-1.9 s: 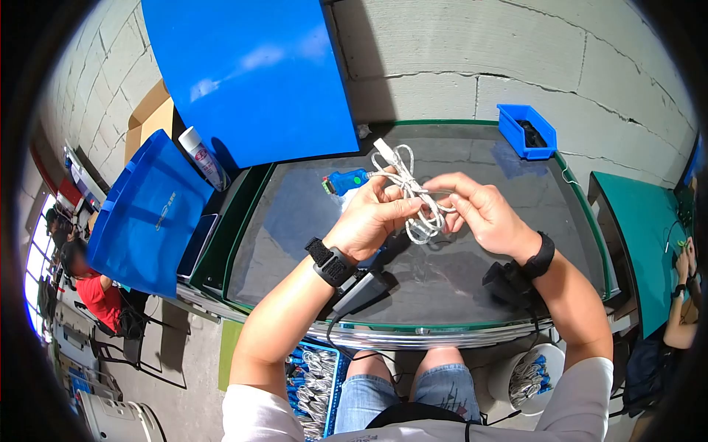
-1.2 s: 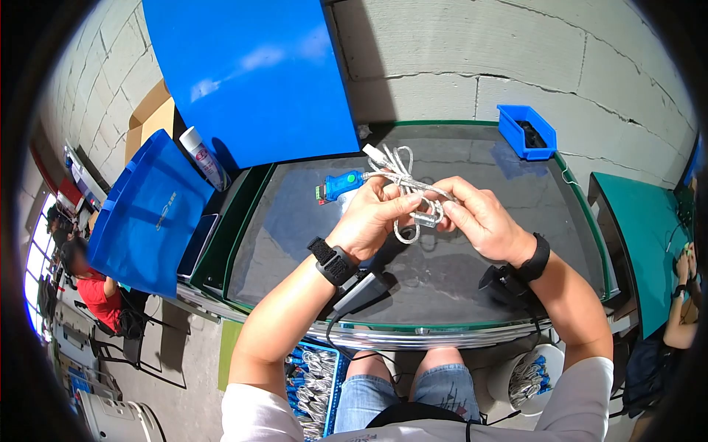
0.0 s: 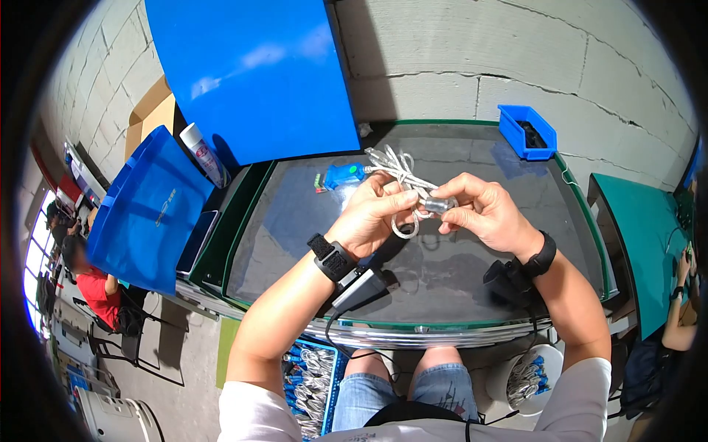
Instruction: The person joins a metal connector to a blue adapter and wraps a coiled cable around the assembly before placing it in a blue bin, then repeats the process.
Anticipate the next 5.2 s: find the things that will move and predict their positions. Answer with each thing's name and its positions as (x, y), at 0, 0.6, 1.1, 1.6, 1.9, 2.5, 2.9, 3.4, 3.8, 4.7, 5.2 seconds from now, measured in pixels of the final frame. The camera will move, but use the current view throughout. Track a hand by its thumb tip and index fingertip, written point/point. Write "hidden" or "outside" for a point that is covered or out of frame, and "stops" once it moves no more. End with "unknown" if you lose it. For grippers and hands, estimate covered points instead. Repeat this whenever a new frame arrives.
coiled silver cable with blue adapter: (400, 177) (406, 182) (398, 181) (486, 251) (571, 304) (561, 365) (535, 372) hidden hidden hidden hidden
coiled silver cable with blue adapter: hidden hidden hidden hidden hidden hidden hidden hidden hidden (385, 204) (411, 167)
metal connector with green terminal block: hidden hidden hidden hidden hidden hidden hidden hidden hidden (275, 223) (355, 153)
left hand: (415, 191)/(410, 179) (421, 202)/(416, 185) (417, 200)/(422, 190) (464, 286)/(476, 249) (467, 350)/(477, 306) (283, 352)/(279, 337) (267, 357)/(266, 354) (307, 406)/(306, 405) (304, 395)/(303, 397) (414, 227)/(412, 212) (429, 169)/(425, 166)
right hand: (446, 212)/(434, 200) (451, 214)/(435, 207) (454, 206)/(442, 187) (471, 275)/(452, 263) (570, 309)/(557, 302) (556, 369)/(552, 370) (538, 379)/(537, 380) (500, 374)/(499, 372) (459, 375)/(458, 373) (444, 293)/(447, 248) (433, 210)/(425, 181)

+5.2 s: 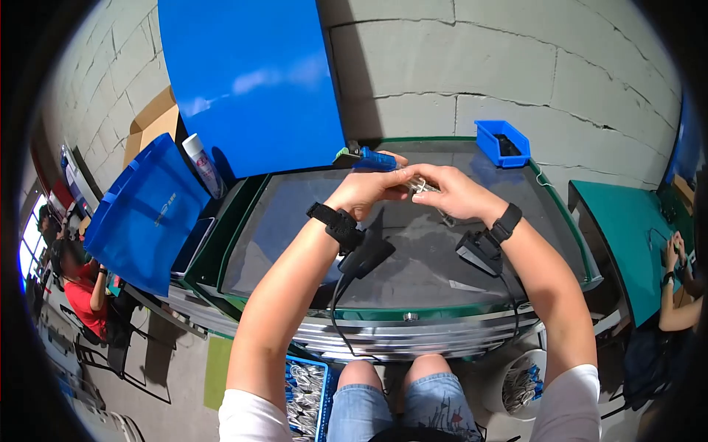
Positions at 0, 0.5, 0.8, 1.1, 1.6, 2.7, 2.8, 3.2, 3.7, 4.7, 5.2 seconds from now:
coiled silver cable with blue adapter: (394, 167) (394, 188) (397, 177) (401, 179) (403, 195) (405, 191) (404, 190) (407, 189) (404, 181) (405, 172) (416, 178)
metal connector with green terminal block: (346, 156) (351, 137) (361, 129) (370, 121) (396, 144) (380, 130) (382, 132) (387, 124) (383, 107) (359, 127) (384, 172)
left hand: (409, 167)/(406, 168) (400, 169)/(400, 184) (405, 175)/(403, 179) (406, 176)/(406, 177) (401, 171)/(408, 181) (401, 180)/(401, 179) (400, 177)/(401, 176) (403, 179)/(406, 175) (407, 188)/(406, 170) (404, 172)/(406, 166) (384, 161)/(386, 160)
right hand: (414, 203)/(406, 180) (413, 205)/(411, 193) (416, 189)/(422, 186) (417, 187)/(418, 189) (416, 196)/(414, 187) (420, 188)/(417, 181) (420, 190)/(417, 182) (420, 191)/(422, 184) (419, 190)/(419, 193) (414, 185)/(410, 169) (436, 180)/(432, 164)

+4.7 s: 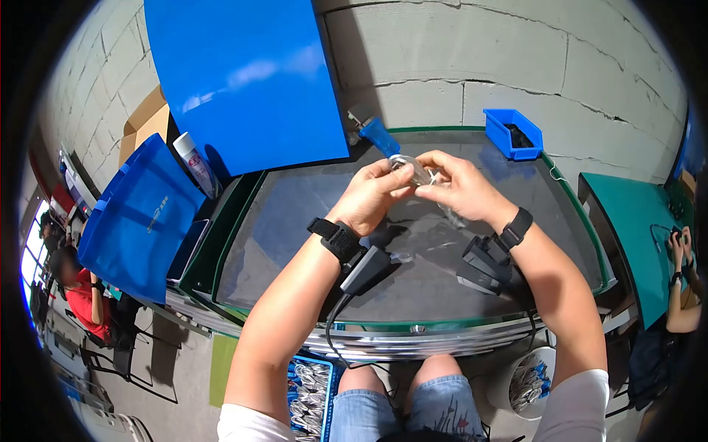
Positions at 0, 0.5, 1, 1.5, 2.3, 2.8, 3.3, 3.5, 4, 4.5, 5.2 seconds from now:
coiled silver cable with blue adapter: (412, 169) (424, 175) (438, 173) (438, 176) (439, 193) (439, 188) (422, 189) (429, 173) (458, 169) (459, 174) (458, 164)
metal connector with green terminal block: (358, 118) (388, 168) (406, 166) (408, 169) (421, 190) (411, 178) (398, 179) (405, 165) (441, 163) (447, 174) (431, 156)
left hand: (411, 169)/(413, 161) (388, 156)/(390, 155) (394, 155)/(405, 147) (399, 164)/(406, 147) (412, 178)/(418, 171) (403, 161)/(415, 164) (390, 161)/(400, 163) (396, 149)/(408, 152) (442, 144)/(446, 143) (442, 172)/(445, 148) (438, 159)/(434, 143)
right hand: (423, 183)/(417, 164) (447, 176)/(442, 159) (438, 190)/(428, 164) (433, 196)/(427, 170) (429, 213)/(423, 200) (429, 209)/(431, 197) (422, 208)/(430, 194) (429, 193)/(435, 179) (443, 185)/(447, 166) (445, 194)/(440, 160) (460, 179)/(461, 159)

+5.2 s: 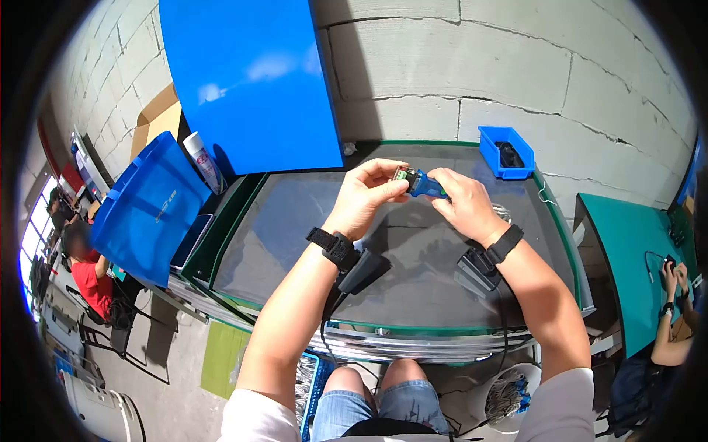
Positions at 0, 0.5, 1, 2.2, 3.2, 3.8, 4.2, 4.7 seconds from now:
metal connector with green terminal block: (405, 178) (407, 181) (417, 204) (390, 176) (400, 186) (404, 188) stops
left hand: (406, 183)/(407, 166) (400, 188)/(402, 168) (402, 217)/(414, 181) (380, 164)/(392, 159) (390, 180)/(405, 163) (392, 182)/(408, 167) stops
right hand: (433, 200)/(435, 181) (430, 202)/(436, 186) (426, 207)/(426, 189) (431, 203)/(440, 190) (425, 210)/(425, 193) stops

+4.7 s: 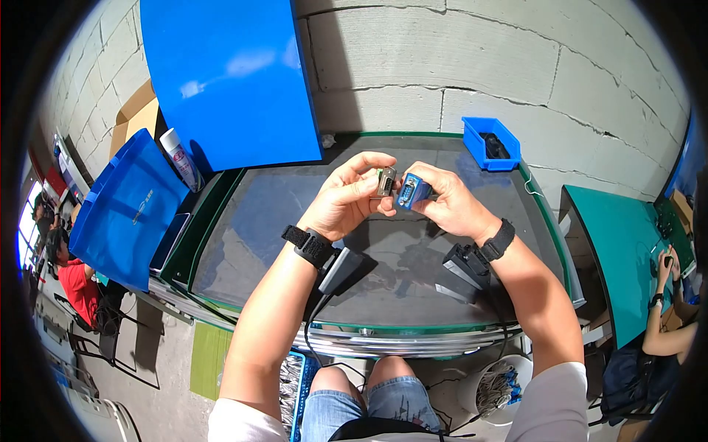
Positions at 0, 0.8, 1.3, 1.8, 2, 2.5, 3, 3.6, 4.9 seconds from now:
metal connector with green terminal block: (386, 181) (385, 179) (384, 178) (383, 177) (384, 177) (386, 174) (384, 171) (382, 173) (368, 166)
right hand: (408, 205)/(407, 188) (407, 207)/(406, 187) (413, 197)/(413, 176) (411, 198)/(410, 179) (411, 199)/(410, 179) (412, 196)/(412, 179) (414, 195)/(415, 177) (413, 195)/(415, 178) (409, 199)/(414, 165)

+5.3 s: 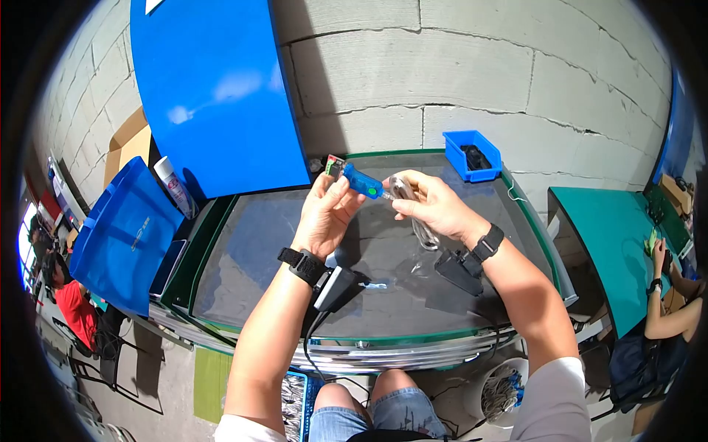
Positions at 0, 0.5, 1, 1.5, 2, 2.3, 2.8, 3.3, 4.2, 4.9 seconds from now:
coiled silver cable with blue adapter: (398, 194) (397, 202) (388, 202) (388, 204) (384, 205) (385, 203) (380, 207) (372, 213) (368, 197) (363, 194)
metal connector with green terminal block: (335, 167) (320, 180) (338, 142) (319, 154) (319, 153) (322, 148) (320, 150) (315, 152) hidden hidden
left hand: (346, 180)/(346, 167) (368, 196)/(362, 179) (371, 199)/(368, 177) (376, 201)/(368, 188) (367, 205)/(369, 183) (373, 203)/(368, 187) (370, 201)/(365, 184) (364, 198)/(359, 186) (376, 204)/(381, 202) (377, 205)/(376, 191)
right hand: (393, 207)/(385, 189) (386, 210)/(386, 192) (385, 220)/(385, 187) (385, 217)/(384, 187) (390, 210)/(381, 187) (386, 215)/(382, 188) (386, 213)/(383, 187) (391, 207)/(390, 197) (404, 179)/(398, 188) (408, 180)/(398, 183)

